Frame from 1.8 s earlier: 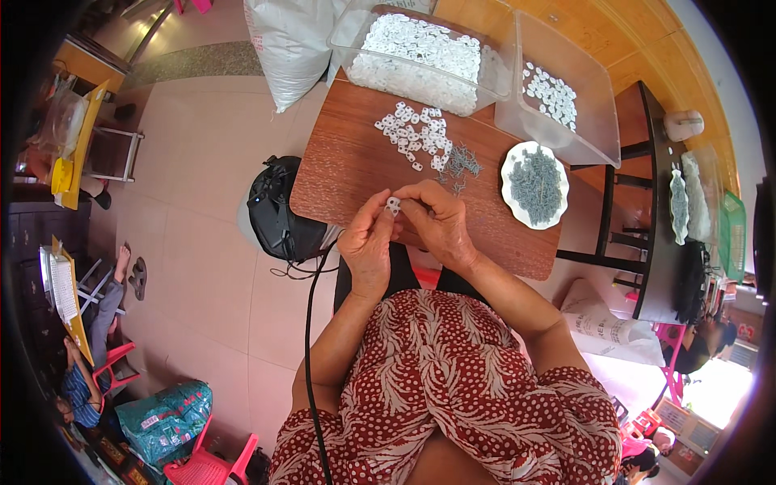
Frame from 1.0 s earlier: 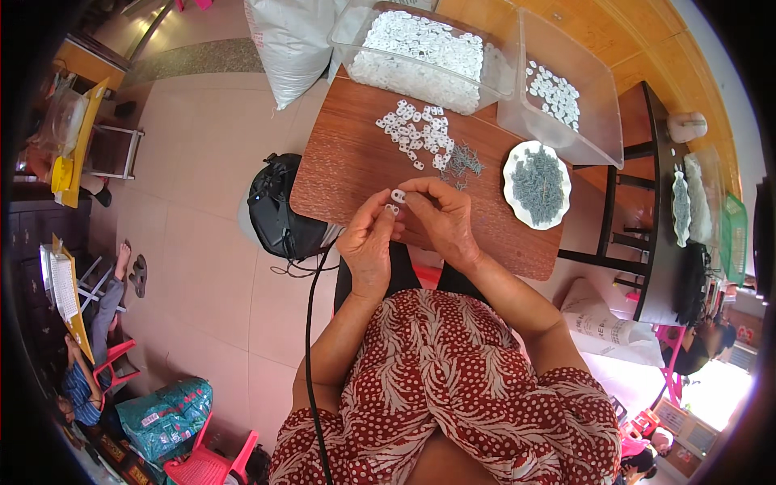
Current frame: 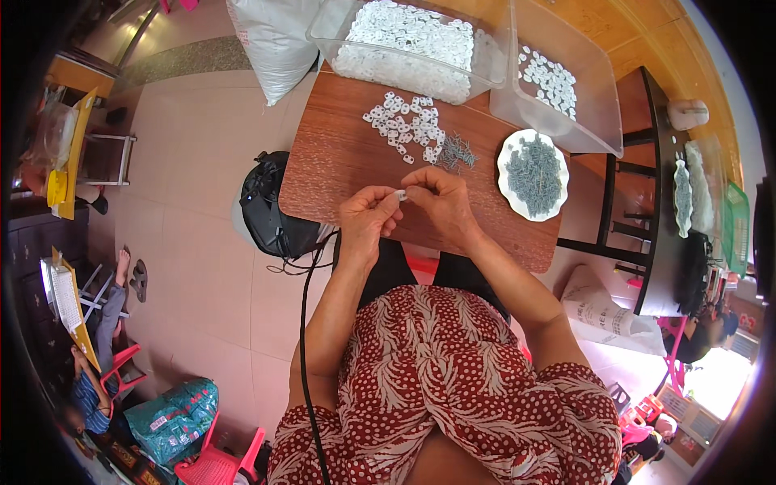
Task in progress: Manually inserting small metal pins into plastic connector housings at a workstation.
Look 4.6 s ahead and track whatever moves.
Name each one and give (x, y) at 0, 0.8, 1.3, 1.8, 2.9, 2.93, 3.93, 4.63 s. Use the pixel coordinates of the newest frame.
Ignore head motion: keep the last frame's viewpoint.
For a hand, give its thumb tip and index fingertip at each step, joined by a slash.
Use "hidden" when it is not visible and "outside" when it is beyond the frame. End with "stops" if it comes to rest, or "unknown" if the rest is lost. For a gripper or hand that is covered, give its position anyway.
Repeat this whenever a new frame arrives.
white plastic housing half: (401, 194) (397, 185) (391, 189) (386, 180) (391, 194) (391, 194) (398, 192) (409, 189)
wooden toothpick: hidden (542, 179) (542, 179) (542, 179) hidden hidden hidden (462, 191)
left hand: (395, 193)/(397, 193) (391, 184)/(395, 185) (383, 189)/(394, 190) (377, 180)/(377, 176) (387, 191)/(394, 195) (386, 191)/(393, 196) (391, 190)/(399, 194) (401, 188)/(410, 191)
right hand: (411, 189)/(407, 184) (425, 190)/(421, 185) (410, 193)/(407, 184) (431, 203)/(431, 191) (548, 185)/(549, 184) (547, 182)/(548, 181) (545, 168)/(544, 169) (458, 196)/(461, 192)

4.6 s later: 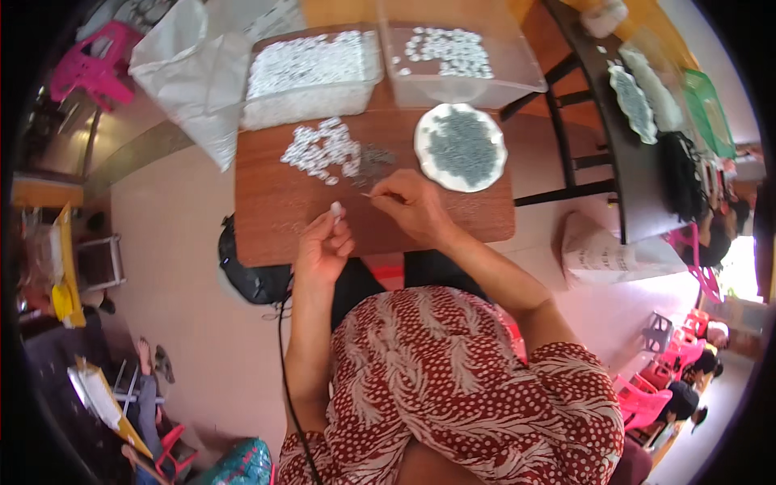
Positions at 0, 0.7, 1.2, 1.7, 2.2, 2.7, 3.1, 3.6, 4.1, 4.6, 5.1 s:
white plastic housing half: (336, 210) (328, 208) (323, 208) (326, 209) (329, 208) (330, 211) (331, 211) (338, 206) (340, 207) (352, 200) (356, 199)
wooden toothpick: (370, 195) (337, 219) (333, 218) (333, 219) (337, 219) (337, 220) (337, 220) (343, 214) (412, 174) (465, 146) (465, 146)
left hand: (328, 211)/(338, 211) (323, 212)/(332, 211) (317, 210)/(328, 206) (318, 210)/(329, 209) (323, 211)/(333, 208) (323, 213)/(334, 211) (324, 213)/(335, 211) (330, 210)/(338, 210) (334, 208)/(344, 208) (346, 203)/(354, 202) (351, 200)/(352, 201)
right hand: (380, 199)/(381, 194) (348, 219)/(345, 215) (345, 219)/(347, 222) (339, 219)/(341, 220) (345, 219)/(341, 219) (345, 220)/(344, 223) (345, 217)/(344, 222) (353, 210)/(349, 213) (464, 139)/(465, 135) (393, 189)/(391, 183) (364, 204)/(367, 205)

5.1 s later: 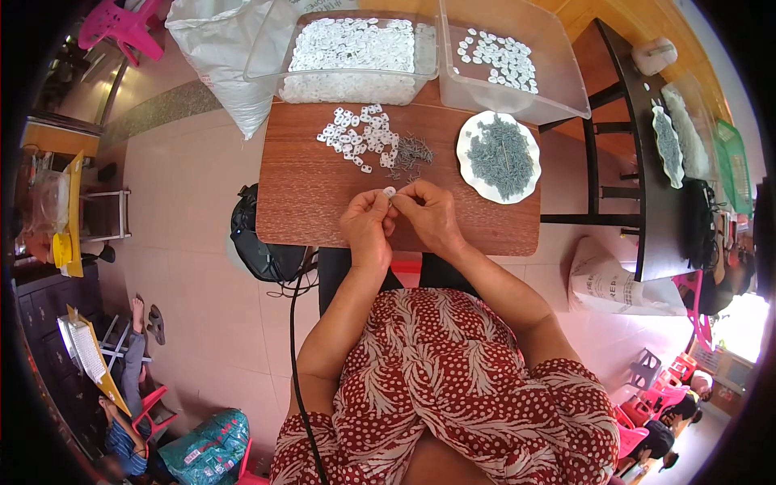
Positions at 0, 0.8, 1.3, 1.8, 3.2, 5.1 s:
white plastic housing half: hidden hidden (368, 203) (372, 210) (374, 224) (363, 210)
white plastic housing half: (389, 192) hidden hidden hidden hidden (377, 211)
small metal pin: hidden hidden (387, 200) (379, 209) (380, 223) (366, 208)
left hand: (384, 191)/(385, 193) (364, 176)/(356, 172) (367, 199)/(369, 194) (371, 210)/(372, 203) (374, 221)/(375, 224) (359, 210)/(363, 208)
right hand: (397, 198)/(399, 199) (407, 198)/(409, 199) (393, 201)/(394, 201) (387, 211)/(389, 208) (382, 227)/(386, 224) (380, 213)/(380, 208)

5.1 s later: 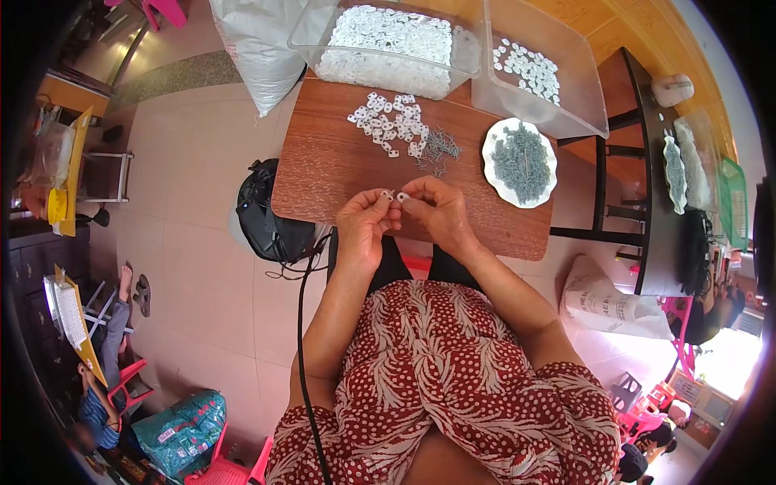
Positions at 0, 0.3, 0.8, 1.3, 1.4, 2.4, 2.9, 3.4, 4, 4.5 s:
white plastic housing half: (403, 198) (412, 194) (406, 191) (402, 191) (402, 191) (396, 198) (396, 198) (393, 195) (391, 197) (386, 199)
right hand: (405, 199)/(406, 194) (415, 192)/(412, 189) (413, 188)/(407, 186) (409, 190)/(404, 187) (408, 190)/(404, 187) (407, 199)/(402, 193) (407, 199)/(403, 191) (398, 208)/(397, 187) (399, 212)/(398, 189) (392, 213)/(393, 191)

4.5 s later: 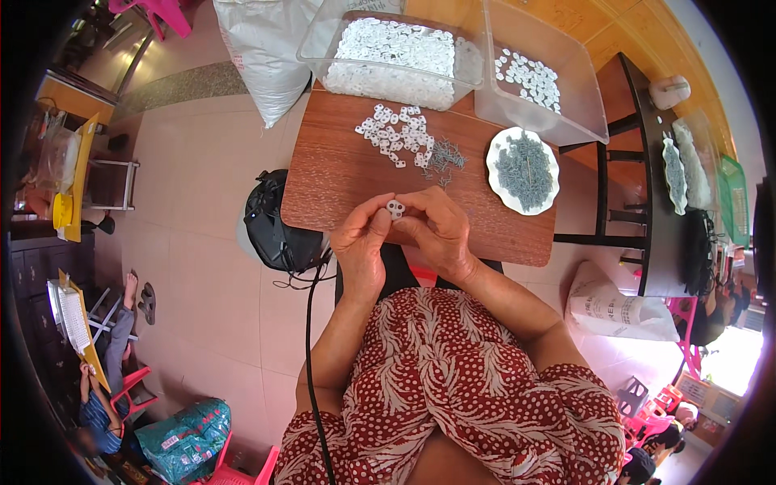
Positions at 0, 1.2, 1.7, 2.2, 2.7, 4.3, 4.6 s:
white plastic housing half: (396, 215) (385, 218) (384, 218) (380, 217) (377, 218) (435, 176) hidden
white plastic housing half: (395, 207) (383, 212) (383, 212) (380, 210) (377, 212) (436, 172) hidden
left hand: (390, 212)/(389, 196) (373, 212)/(376, 205) (372, 213)/(376, 208) (367, 214)/(372, 205) (370, 219)/(371, 203) (358, 211)/(356, 198) (361, 202)/(362, 193)
right hand: (400, 221)/(402, 199) (389, 222)/(391, 203) (387, 223)/(389, 206) (386, 222)/(385, 202) (382, 222)/(382, 201) (451, 176)/(448, 172) (563, 91)/(563, 85)

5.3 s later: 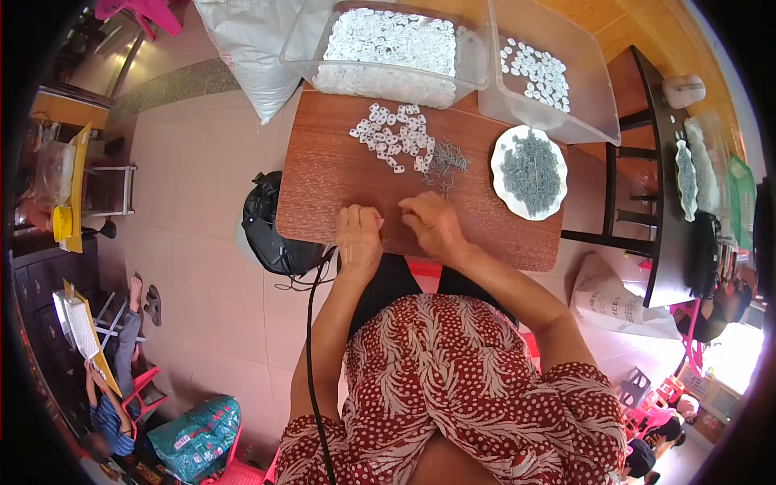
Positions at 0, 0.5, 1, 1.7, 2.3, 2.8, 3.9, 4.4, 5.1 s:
white plastic housing half: (399, 169) (399, 169) (391, 161) (396, 212) (383, 239) (383, 243) (381, 242) stops
left hand: (374, 217)/(374, 215) (409, 186)/(408, 190) (399, 176)/(397, 174) (395, 208)/(395, 206) (384, 227)/(386, 224) (386, 232)/(389, 227) (387, 232)/(390, 229) (385, 230)/(387, 225) (380, 233)/(383, 227)
right hand: (410, 216)/(405, 204) (425, 199)/(425, 196) (438, 196)/(438, 196) (411, 220)/(412, 216) (410, 230)/(407, 224) (407, 231)/(406, 222) (399, 235)/(398, 229) (398, 229)/(398, 226) (391, 228)/(393, 230)

